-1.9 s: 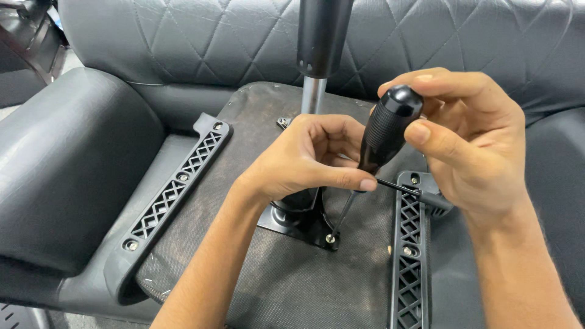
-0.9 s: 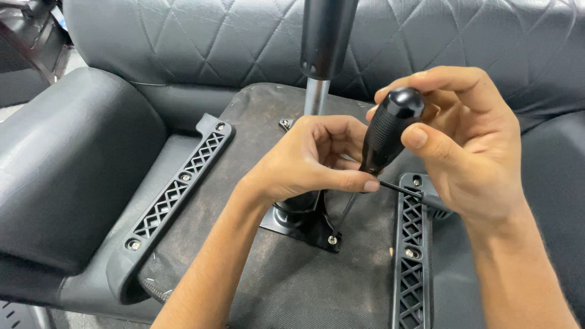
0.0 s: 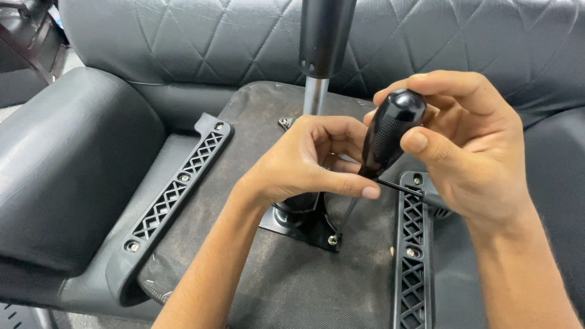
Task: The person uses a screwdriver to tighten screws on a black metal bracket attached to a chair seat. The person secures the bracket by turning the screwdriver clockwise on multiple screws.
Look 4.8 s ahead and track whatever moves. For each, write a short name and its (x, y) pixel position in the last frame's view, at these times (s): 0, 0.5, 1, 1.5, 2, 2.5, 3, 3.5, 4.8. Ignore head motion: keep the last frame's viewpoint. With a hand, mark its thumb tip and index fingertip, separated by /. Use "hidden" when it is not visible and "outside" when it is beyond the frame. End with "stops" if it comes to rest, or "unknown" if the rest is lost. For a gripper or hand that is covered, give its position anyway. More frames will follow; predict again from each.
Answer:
left hand: (370, 193)/(376, 158) (372, 189)/(380, 158) (370, 188)/(377, 156) (372, 186)/(379, 160) (372, 186)/(379, 155) (373, 183)/(379, 155) (373, 186)/(382, 159) (371, 186)/(380, 157) (368, 186)/(380, 145)
right hand: (411, 130)/(410, 80) (421, 130)/(411, 78) (407, 116)/(402, 82) (424, 130)/(412, 84) (408, 121)/(409, 84) (420, 122)/(413, 86) (419, 122)/(414, 85) (408, 123)/(410, 89) (414, 118)/(418, 76)

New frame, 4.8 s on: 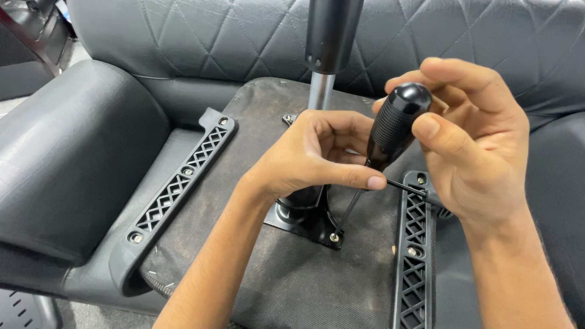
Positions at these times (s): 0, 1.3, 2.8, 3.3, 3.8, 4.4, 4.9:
left hand: (373, 183)/(385, 143) (376, 187)/(388, 157) (376, 182)/(385, 156) (378, 189)/(383, 155) (377, 197)/(375, 164) (381, 201)/(361, 169) (378, 199)/(369, 171)
right hand: (421, 116)/(427, 74) (429, 126)/(428, 73) (414, 130)/(414, 92) (408, 134)/(404, 66) (413, 145)/(404, 86) (428, 144)/(413, 84) (417, 145)/(409, 93)

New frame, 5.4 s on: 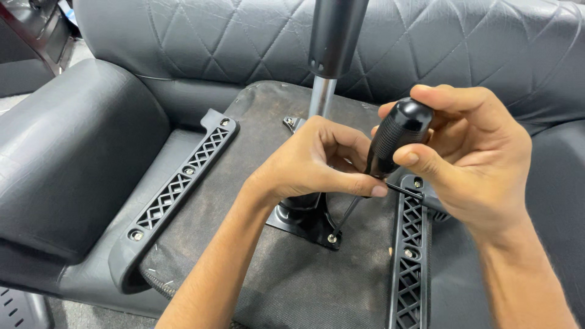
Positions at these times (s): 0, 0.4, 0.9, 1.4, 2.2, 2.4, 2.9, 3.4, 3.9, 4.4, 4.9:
black-handled screwdriver: (388, 152) (389, 154) (385, 153) (388, 158) (389, 164) (395, 161) (386, 157) (393, 164) (392, 169) (395, 170) (406, 174)
left hand: (375, 194)/(380, 175) (374, 198)/(385, 167) (373, 199)/(383, 167) (378, 206)/(382, 170) (375, 200)/(390, 174) (372, 195)/(387, 170) (374, 202)/(383, 175) (370, 212)/(383, 185) (371, 214)/(382, 191) (373, 213)/(386, 192) (377, 215)/(392, 185)
right hand: (400, 151)/(415, 103) (418, 136)/(392, 87) (410, 146)/(394, 99) (411, 149)/(404, 106) (408, 55)/(411, 135) (407, 69)/(406, 131) (413, 67)/(441, 130) (421, 68)/(422, 140) (406, 88)/(441, 152) (413, 75)/(413, 144) (489, 63)/(440, 159)

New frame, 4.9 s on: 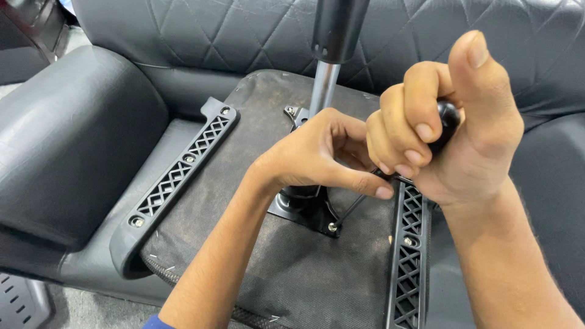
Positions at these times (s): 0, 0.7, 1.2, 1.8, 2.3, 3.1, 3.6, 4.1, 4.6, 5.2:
black-handled screwdriver: (408, 155) (401, 152) (395, 158) (396, 148) (393, 146) (402, 163) (399, 163) (402, 160) (392, 168) (385, 165)
left hand: (378, 196)/(393, 168) (378, 193)/(388, 168) (369, 193)/(375, 178) (372, 193)/(385, 170) (371, 196)/(387, 173) (374, 214)/(388, 187) (322, 155)/(317, 176) (339, 219)/(347, 206) (342, 225)/(341, 218) (343, 230)/(338, 218)
right hand: (491, 43)/(441, 138) (451, 54)/(439, 136) (411, 76)/(424, 139) (430, 66)/(422, 134) (420, 66)/(436, 130) (431, 97)/(447, 156) (442, 76)/(450, 135) (458, 63)/(458, 129) (489, 67)/(454, 151) (460, 116)/(446, 162)

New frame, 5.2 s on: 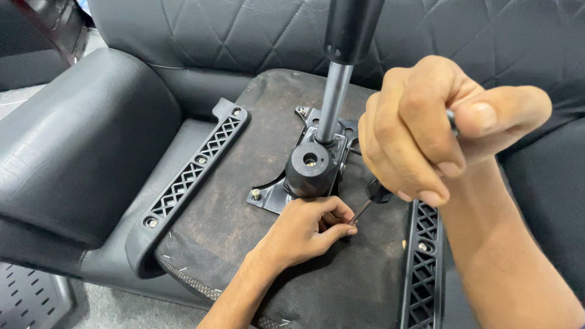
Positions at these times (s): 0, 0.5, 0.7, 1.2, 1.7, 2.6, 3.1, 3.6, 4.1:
black-handled screwdriver: (398, 166) (393, 171) (395, 175) (405, 181) (408, 186) (403, 198) (396, 189) (399, 193) (406, 196)
left hand: (352, 231)/(347, 219) (351, 231)/(348, 220) (351, 233)/(347, 221) (352, 232)/(349, 222) (350, 232)/(351, 223) (350, 236)/(353, 227) stops
right hand: (484, 116)/(465, 165) (427, 129)/(454, 152) (423, 125)/(458, 158) (436, 118)/(474, 165) (458, 92)/(449, 159) (466, 157)/(492, 183) (440, 110)/(469, 174) (469, 107)/(458, 183) (488, 100)/(465, 182)

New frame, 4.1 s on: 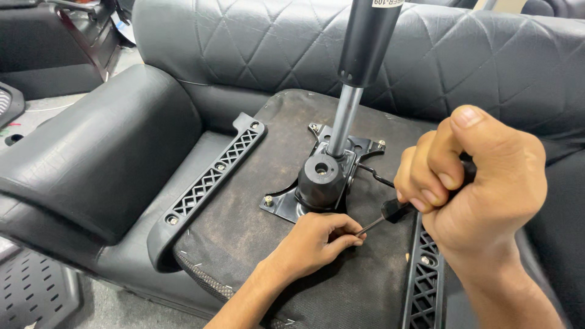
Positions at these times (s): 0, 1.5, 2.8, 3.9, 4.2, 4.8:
black-handled screwdriver: (410, 200) (271, 98) (264, 106) stops
left hand: (359, 241)/(360, 234) (266, 185)/(269, 177) (268, 187)/(269, 181) (269, 202)/(272, 187) (271, 201)/(273, 187) (270, 184)/(268, 175)
right hand: (480, 111)/(461, 181) (261, 81)/(261, 70) (256, 119)/(252, 86) (256, 139)/(244, 114) (255, 142)/(244, 118) (257, 130)/(243, 109)

